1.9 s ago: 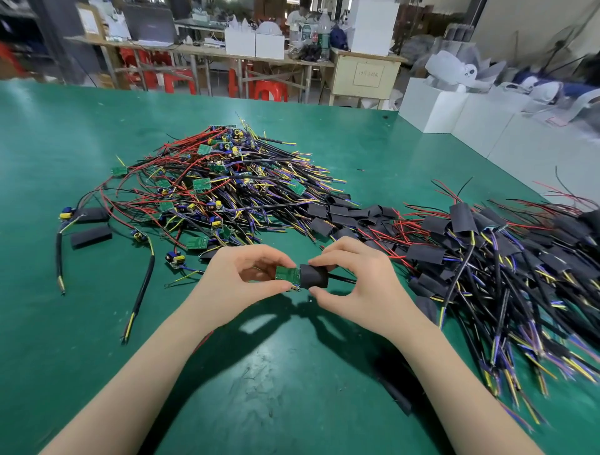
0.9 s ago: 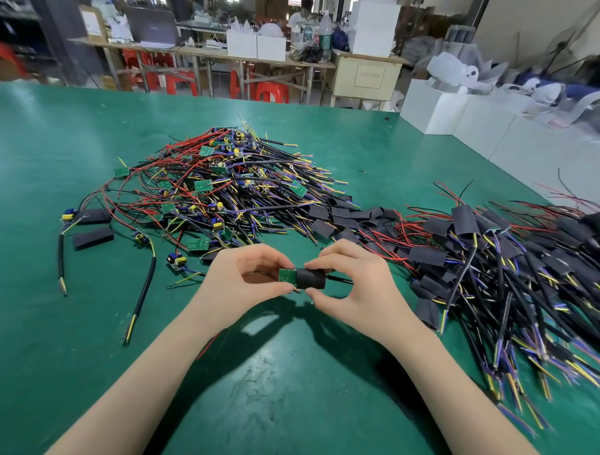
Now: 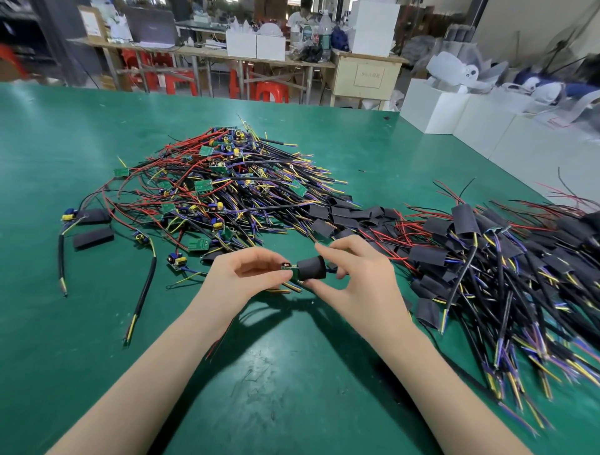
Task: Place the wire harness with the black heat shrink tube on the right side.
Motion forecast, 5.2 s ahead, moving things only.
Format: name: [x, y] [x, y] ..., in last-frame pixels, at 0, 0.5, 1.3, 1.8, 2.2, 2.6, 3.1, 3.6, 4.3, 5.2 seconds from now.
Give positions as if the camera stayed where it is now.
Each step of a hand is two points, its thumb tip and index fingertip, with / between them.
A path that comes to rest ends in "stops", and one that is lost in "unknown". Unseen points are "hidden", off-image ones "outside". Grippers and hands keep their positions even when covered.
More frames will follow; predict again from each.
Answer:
wire harness with green circuit board: [292, 269] [290, 270] [292, 272] [293, 287] [292, 291] [294, 280] [300, 286] [300, 286] [294, 274] [291, 267]
black heat shrink tube: [311, 268] [306, 271] [313, 266] [315, 283] [313, 288] [315, 277] [320, 285] [317, 288] [308, 274] [304, 264]
left hand: [291, 276]/[289, 266] [285, 268]/[285, 268] [294, 263]/[302, 288] [297, 277]/[299, 302] [299, 278]/[296, 301] [299, 268]/[302, 295] [295, 287]/[295, 291] [297, 291]/[297, 290] [291, 277]/[288, 280] [285, 269]/[287, 274]
right hand: [309, 284]/[315, 250] [305, 282]/[307, 258] [314, 270]/[310, 245] [310, 292]/[312, 278] [305, 299]/[310, 287] [313, 287]/[310, 270] [310, 292]/[317, 281] [304, 303]/[310, 289] [298, 296]/[317, 282] [314, 271]/[315, 252]

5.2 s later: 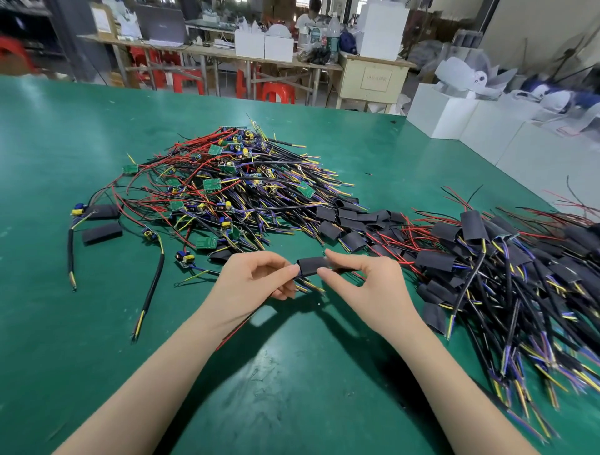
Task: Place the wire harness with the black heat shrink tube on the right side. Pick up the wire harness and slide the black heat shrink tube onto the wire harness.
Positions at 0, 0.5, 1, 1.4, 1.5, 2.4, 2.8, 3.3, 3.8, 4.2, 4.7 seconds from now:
wire harness with green circuit board: [299, 268] [299, 275] [300, 277] [302, 278] [302, 280] [298, 274] [310, 259] [522, 256] hidden hidden hidden
black heat shrink tube: [312, 265] [310, 271] [314, 271] [313, 272] [313, 273] [308, 269] [322, 250] [520, 248] hidden hidden hidden
wire harness with black sleeve and red leads: [409, 311] [409, 311] [409, 311] [409, 311] [409, 311] [409, 311] [409, 311] [409, 311] [409, 311] [407, 315] [397, 300]
left hand: [293, 270]/[295, 275] [294, 277]/[295, 280] [293, 278]/[295, 283] [297, 278]/[297, 283] [297, 279]/[296, 284] [293, 275]/[294, 278] [302, 264]/[310, 267] [295, 262]/[310, 268] [293, 270]/[306, 262] [223, 250]/[236, 249] [240, 270]/[253, 255]
right hand: [321, 273]/[323, 254] [324, 270]/[316, 264] [331, 263]/[325, 253] [325, 266]/[320, 253] [324, 267]/[319, 254] [323, 267]/[319, 263] [340, 250]/[338, 227] [534, 254]/[532, 263] [379, 276]/[401, 273] [388, 297]/[405, 298] [381, 301]/[383, 279]

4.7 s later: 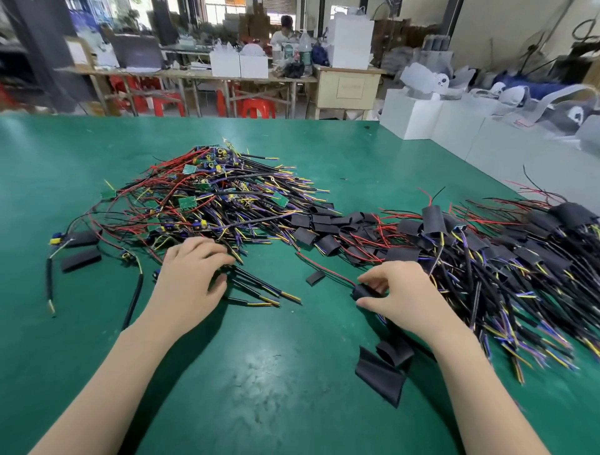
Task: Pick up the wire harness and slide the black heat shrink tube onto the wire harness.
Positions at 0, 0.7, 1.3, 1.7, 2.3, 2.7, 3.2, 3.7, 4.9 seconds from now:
wire harness with green circuit board: hidden hidden [182, 269] [138, 216] [207, 231] [212, 237] [212, 271] [206, 256] [215, 263]
black heat shrink tube: hidden hidden hidden hidden hidden [326, 240] [324, 245] [321, 247] [323, 261]
large creased black tubing piece: [380, 377] [380, 377] [380, 377] [366, 340] stops
left hand: [218, 283]/[229, 266] [209, 271]/[219, 252] [186, 279]/[190, 258] [146, 205]/[146, 195] [217, 238]/[234, 225] [218, 236]/[233, 229] [225, 266]/[227, 281] [218, 252]/[222, 257] [231, 259]/[236, 260]
right hand: [355, 299]/[356, 277] [357, 274]/[344, 253] [355, 338]/[367, 317] [359, 352]/[363, 327] [332, 234]/[333, 232] [323, 243]/[336, 241] [328, 252]/[341, 246] [321, 247]/[319, 243] [323, 271]/[314, 252]

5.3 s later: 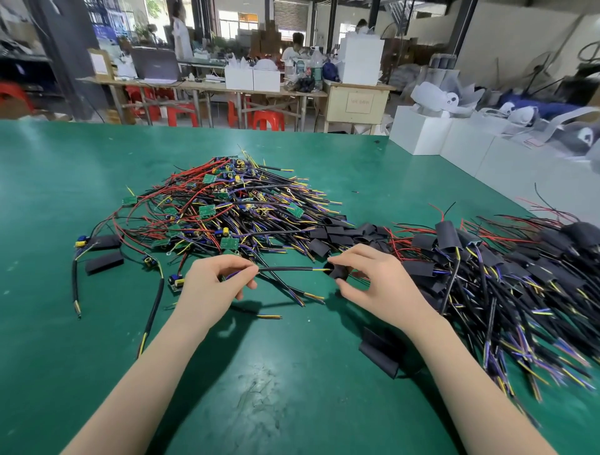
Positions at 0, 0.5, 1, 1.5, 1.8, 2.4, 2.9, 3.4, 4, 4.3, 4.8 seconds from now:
wire harness with green circuit board: [236, 272] [249, 272] [285, 294] [292, 290] [295, 290] [290, 284] [288, 282] [287, 287] [293, 293] [294, 284] [287, 288]
black heat shrink tube: [337, 271] [334, 280] [323, 276] [319, 287] [318, 289] [310, 286] [304, 285] [305, 290] [310, 295] [310, 286] [299, 288]
left hand: [252, 268]/[257, 270] [264, 268]/[270, 271] [299, 306]/[303, 269] [281, 284]/[290, 280] [285, 284]/[293, 281] [281, 286]/[288, 275] [283, 286]/[284, 278] [286, 292]/[288, 278] [285, 300]/[291, 287] [285, 291]/[288, 279] [282, 288]/[285, 275]
right hand: [339, 281]/[329, 262] [334, 290]/[327, 277] [323, 285]/[316, 269] [320, 297]/[311, 280] [315, 298]/[304, 282] [307, 292]/[296, 271] [302, 294]/[295, 271] [299, 301]/[293, 274] [307, 304]/[306, 297] [308, 296]/[300, 279] [300, 297]/[291, 275]

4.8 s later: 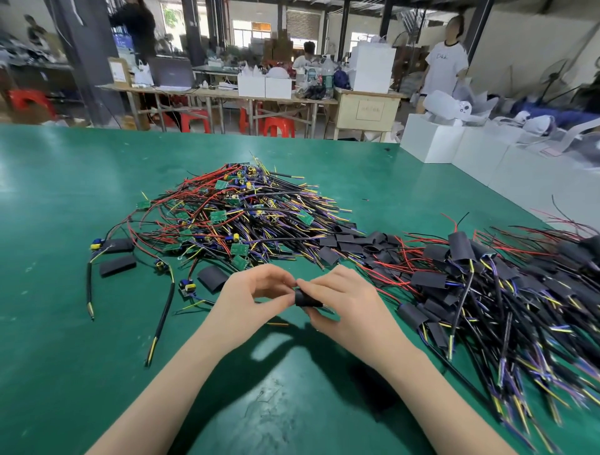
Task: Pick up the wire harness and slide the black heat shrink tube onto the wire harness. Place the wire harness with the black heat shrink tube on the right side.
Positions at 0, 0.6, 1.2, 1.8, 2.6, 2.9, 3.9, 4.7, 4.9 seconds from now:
wire harness with green circuit board: [296, 296] [488, 261] hidden hidden hidden hidden hidden hidden hidden
black heat shrink tube: [308, 297] [482, 252] hidden hidden hidden hidden hidden hidden hidden
wire harness with blue and yellow components: hidden hidden hidden [242, 265] [242, 265] [245, 268] [236, 272] [232, 252] [231, 253]
black heat shrink tube: [213, 279] [218, 276] [223, 274] [309, 296] [328, 283] [328, 284] [330, 286] [325, 312] [330, 303]
left hand: [291, 296]/[295, 283] [245, 282]/[244, 262] [215, 278]/[224, 274] [289, 293]/[291, 285] [238, 276]/[239, 240] [242, 278]/[243, 248] [233, 282]/[239, 261] [221, 249]/[226, 232] [220, 248]/[225, 233]
right hand: [309, 306]/[301, 284] [489, 262]/[495, 249] [333, 297]/[329, 279] [306, 319]/[307, 285] [325, 298]/[326, 273] [323, 300]/[326, 274] [325, 300]/[326, 276] [325, 328]/[320, 312] [330, 320]/[325, 301]

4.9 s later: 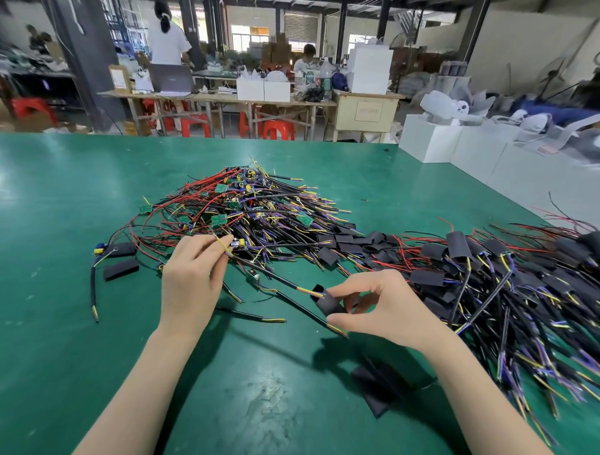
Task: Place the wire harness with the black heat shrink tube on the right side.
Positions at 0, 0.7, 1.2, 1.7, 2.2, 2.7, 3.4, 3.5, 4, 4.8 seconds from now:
wire harness with blue and yellow components: [231, 254] [245, 267] [250, 281] [248, 278] [284, 282] [291, 293] [295, 286] stops
black heat shrink tube: [328, 302] [332, 305] [345, 300] [346, 303] [318, 289] [321, 288] [323, 292] [320, 292] stops
left hand: [220, 250]/[225, 235] [236, 262]/[242, 254] [246, 293]/[254, 272] [255, 287]/[248, 271] [298, 289]/[289, 280] [302, 302]/[294, 294] [292, 299]/[301, 279] [295, 300]/[297, 280] [289, 299]/[291, 288] [291, 290]/[298, 282]
right hand: [329, 319]/[324, 300] [331, 320]/[324, 302] [341, 307]/[343, 295] [346, 309]/[345, 300] [322, 304]/[318, 275] [328, 297]/[319, 270] [325, 302]/[315, 275] [323, 300]/[313, 276] [321, 304]/[310, 279] [316, 302]/[307, 277]

